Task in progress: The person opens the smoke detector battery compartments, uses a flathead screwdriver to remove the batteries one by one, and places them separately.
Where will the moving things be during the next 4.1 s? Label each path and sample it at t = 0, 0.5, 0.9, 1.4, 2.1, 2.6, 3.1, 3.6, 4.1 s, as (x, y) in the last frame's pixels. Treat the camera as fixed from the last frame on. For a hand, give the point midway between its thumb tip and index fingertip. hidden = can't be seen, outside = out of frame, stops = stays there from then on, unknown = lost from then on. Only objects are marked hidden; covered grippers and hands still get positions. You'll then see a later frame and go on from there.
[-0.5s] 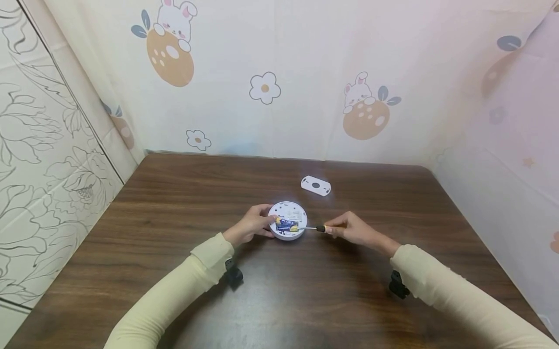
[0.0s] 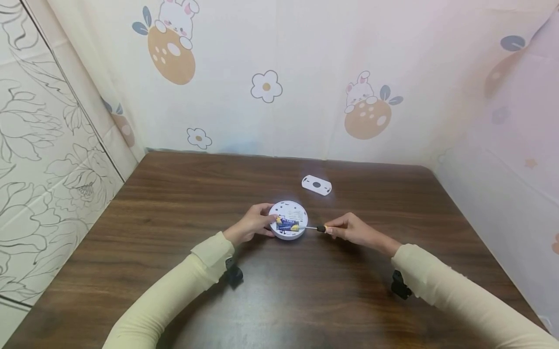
yellow-handled flathead screwdriver: (324, 229) (324, 229) (323, 229) (324, 230) (328, 230) (333, 219) (340, 208) (349, 208) (349, 210)
right hand: (334, 232) (333, 232) (333, 232) (334, 232) (337, 233) (345, 223) (353, 211) (362, 210) (364, 213)

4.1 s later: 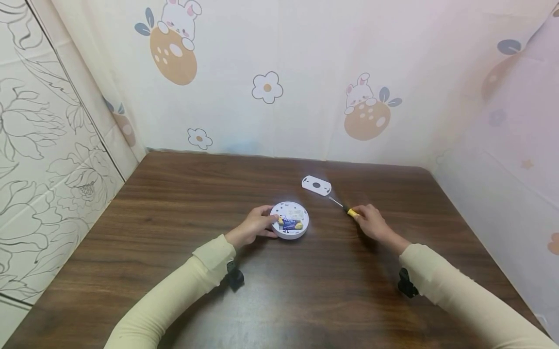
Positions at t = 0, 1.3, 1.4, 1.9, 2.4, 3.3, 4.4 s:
right hand: (363, 214) (364, 214) (365, 214) (354, 210) (326, 214) (302, 227) (306, 223)

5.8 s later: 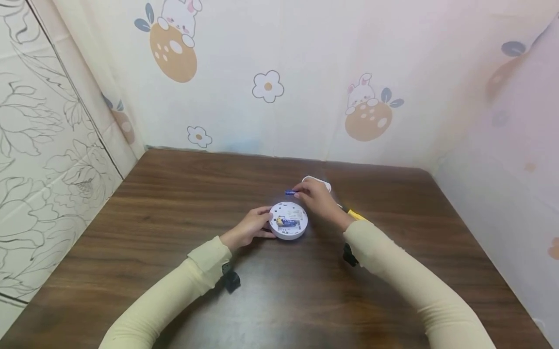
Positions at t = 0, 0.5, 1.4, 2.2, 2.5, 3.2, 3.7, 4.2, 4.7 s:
blue and yellow battery: (293, 192) (288, 183) (286, 179) (287, 184) stops
right hand: (301, 193) (297, 184) (295, 180) (296, 184) (296, 184) (297, 184) (298, 183) (296, 190) (297, 200)

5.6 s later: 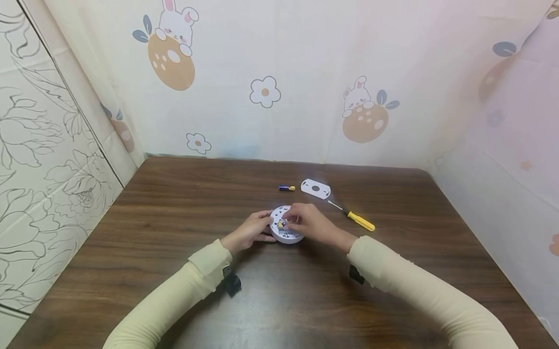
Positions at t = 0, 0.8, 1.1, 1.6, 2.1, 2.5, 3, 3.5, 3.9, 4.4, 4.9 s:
blue and yellow battery: (286, 226) (286, 225) (286, 224) (289, 219) (292, 209) (294, 200) (292, 194) (290, 191) (290, 192) stops
right hand: (292, 224) (291, 227) (290, 227) (292, 223) (297, 212) (298, 203) (298, 194) (296, 193) (294, 192) stops

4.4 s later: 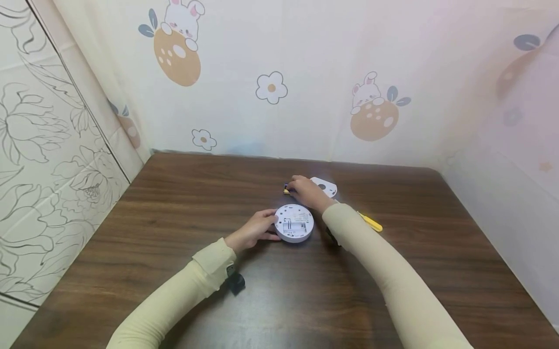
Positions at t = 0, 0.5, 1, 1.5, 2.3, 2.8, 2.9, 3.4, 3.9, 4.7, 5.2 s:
white oblong cover plate: (323, 187) (323, 187) (323, 187) (323, 187) (323, 185) (324, 186) (324, 186) (324, 187) (325, 186) (320, 197) (317, 208)
left hand: (287, 215) (287, 216) (287, 215) (287, 215) (288, 215) (288, 215) (288, 215) (288, 215) (286, 217) (279, 226) (285, 219)
right hand: (297, 192) (297, 191) (304, 190) (317, 184) (326, 185) (327, 188) (327, 188) (328, 189) (328, 187) (320, 196) (315, 206)

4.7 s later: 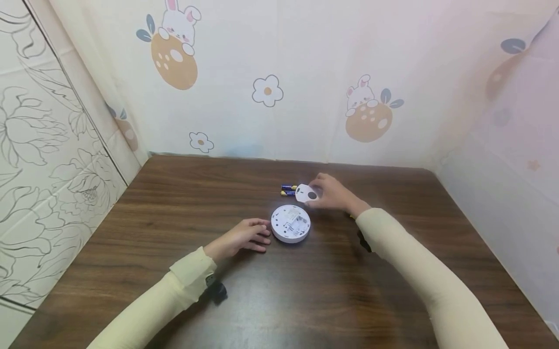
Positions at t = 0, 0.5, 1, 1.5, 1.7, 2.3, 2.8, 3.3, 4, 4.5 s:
white oblong cover plate: (311, 195) (306, 204) (299, 213) (292, 222) (290, 221) (289, 221) (290, 220) (291, 219) stops
left hand: (276, 227) (281, 220) (277, 225) (282, 221) (282, 221) (282, 221) (282, 221) (282, 220) (290, 222) (290, 223)
right hand: (316, 197) (311, 206) (304, 215) (296, 225) (294, 225) (294, 225) (294, 225) (295, 224) (297, 223) (307, 223)

